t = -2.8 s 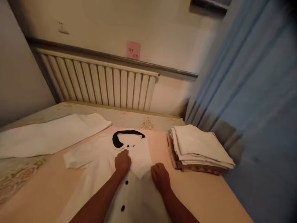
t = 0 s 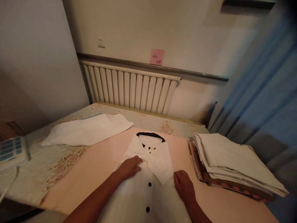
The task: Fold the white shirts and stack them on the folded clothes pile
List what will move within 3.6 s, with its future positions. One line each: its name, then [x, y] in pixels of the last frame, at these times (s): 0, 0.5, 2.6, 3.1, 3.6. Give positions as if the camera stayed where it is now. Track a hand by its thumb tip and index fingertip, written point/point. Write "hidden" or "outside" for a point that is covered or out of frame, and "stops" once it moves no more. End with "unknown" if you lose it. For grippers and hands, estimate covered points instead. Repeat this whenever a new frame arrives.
left hand: [140, 167]/[143, 162] [138, 173]/[139, 162] unknown
right hand: [176, 175]/[174, 176] [176, 175]/[174, 176] [163, 150]/[162, 150] unknown

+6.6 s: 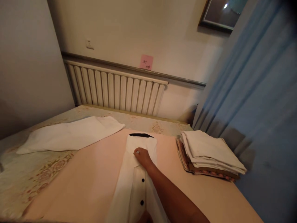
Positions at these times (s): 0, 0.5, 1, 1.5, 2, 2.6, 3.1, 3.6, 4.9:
white shirt with black collar and buttons: [140, 178] [140, 178] [141, 182] [141, 182] [143, 187] [145, 191] [144, 189] stops
right hand: [137, 152]/[135, 152] [158, 170]/[155, 168] unknown

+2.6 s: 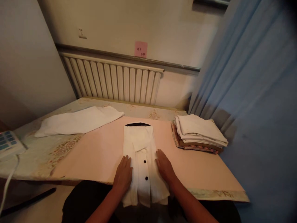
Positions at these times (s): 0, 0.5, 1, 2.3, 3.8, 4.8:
left hand: [130, 167]/[129, 159] [132, 157]/[132, 150] [132, 157]/[132, 151] [131, 157]/[132, 151] [131, 157]/[132, 151] [131, 157]/[132, 149]
right hand: [158, 160]/[156, 153] [154, 158]/[152, 153] [157, 129]/[154, 128] [144, 133]/[144, 130] [143, 146]/[140, 141] [160, 161]/[156, 155]

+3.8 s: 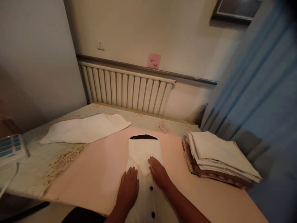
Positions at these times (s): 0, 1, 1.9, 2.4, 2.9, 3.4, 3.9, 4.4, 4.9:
right hand: [151, 167]/[148, 160] [171, 191]/[166, 181] [170, 191]/[165, 184] stops

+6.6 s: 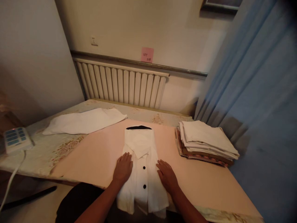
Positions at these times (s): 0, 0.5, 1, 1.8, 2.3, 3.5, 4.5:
right hand: [160, 171]/[156, 165] [160, 171]/[156, 165] [160, 170]/[156, 165] [160, 171]/[156, 165] [160, 171]/[156, 165] [161, 172]/[157, 166] [163, 174]/[159, 174]

